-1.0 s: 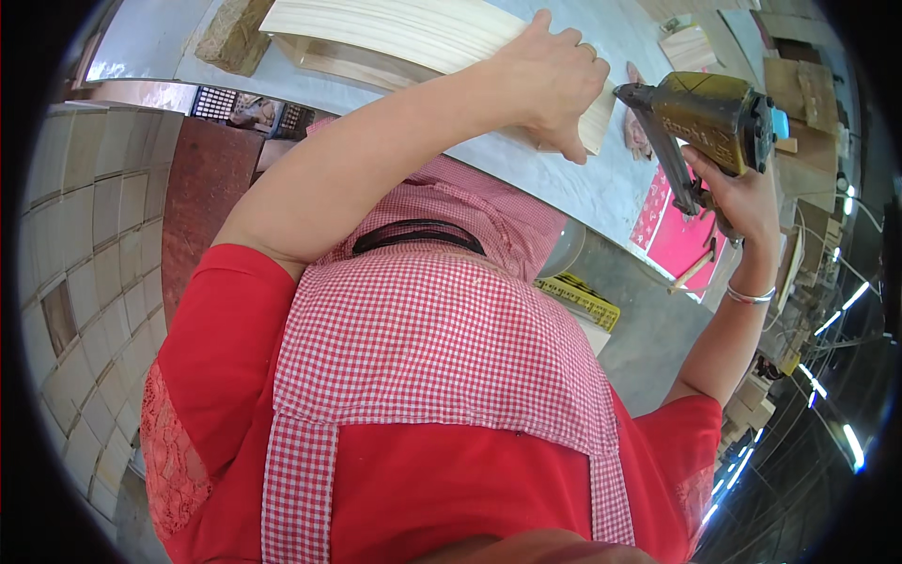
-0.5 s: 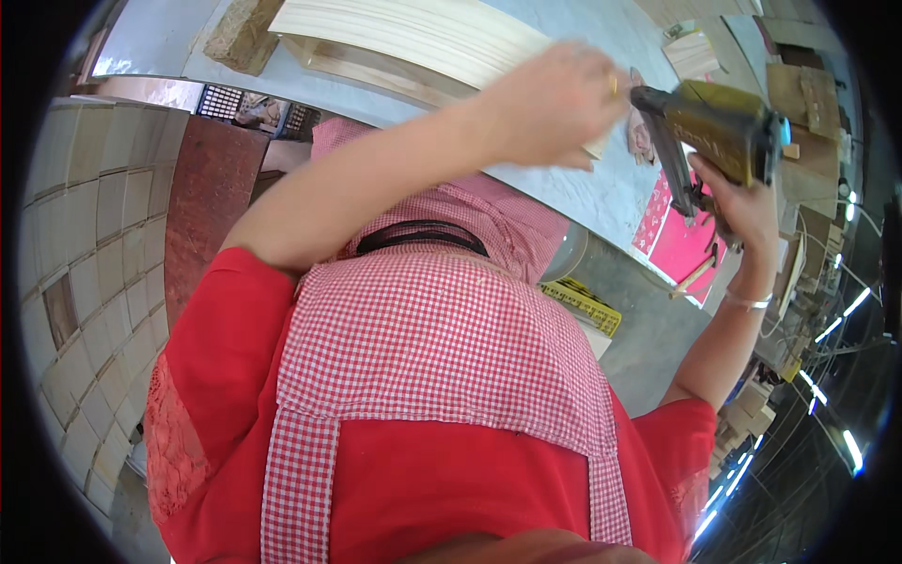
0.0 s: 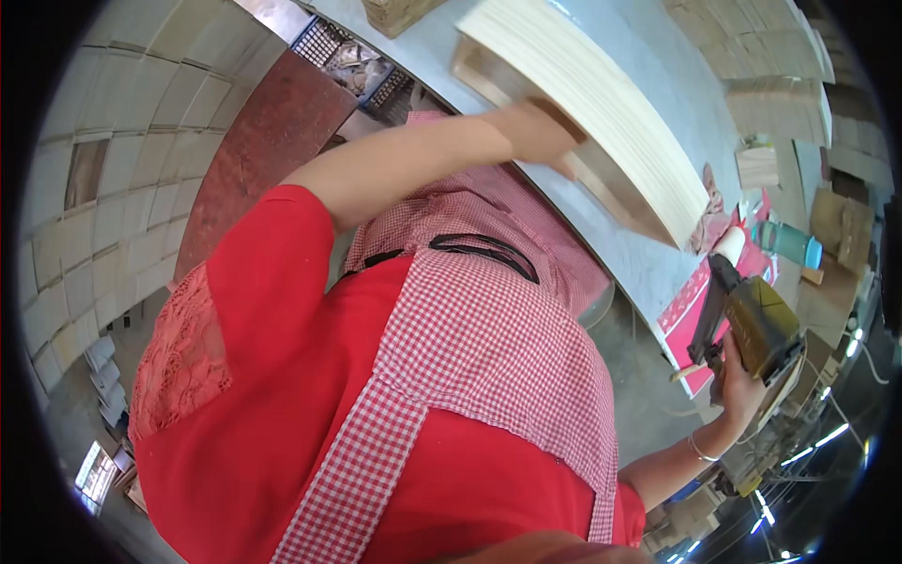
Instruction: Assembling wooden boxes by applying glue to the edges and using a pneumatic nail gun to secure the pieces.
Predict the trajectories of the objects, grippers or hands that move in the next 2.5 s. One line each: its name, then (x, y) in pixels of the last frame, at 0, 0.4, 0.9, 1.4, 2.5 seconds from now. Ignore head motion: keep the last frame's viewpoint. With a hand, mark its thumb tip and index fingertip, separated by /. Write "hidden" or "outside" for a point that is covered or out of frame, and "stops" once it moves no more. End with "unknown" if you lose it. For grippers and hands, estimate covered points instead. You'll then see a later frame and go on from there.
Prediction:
long pale wooden box: (592, 120) (626, 174) stops
yellow and black pneumatic nail gun: (754, 324) (769, 319) (773, 226) (751, 149) (761, 130)
left hand: (574, 174)/(577, 135) (577, 249)/(588, 234) (604, 70)/(599, 88) (614, 83)/(592, 86) (565, 148)/(613, 79)
right hand: (735, 339)/(738, 342) (731, 336)/(747, 327) (740, 273)/(757, 243) (719, 201)/(727, 164) (726, 184)/(742, 145)

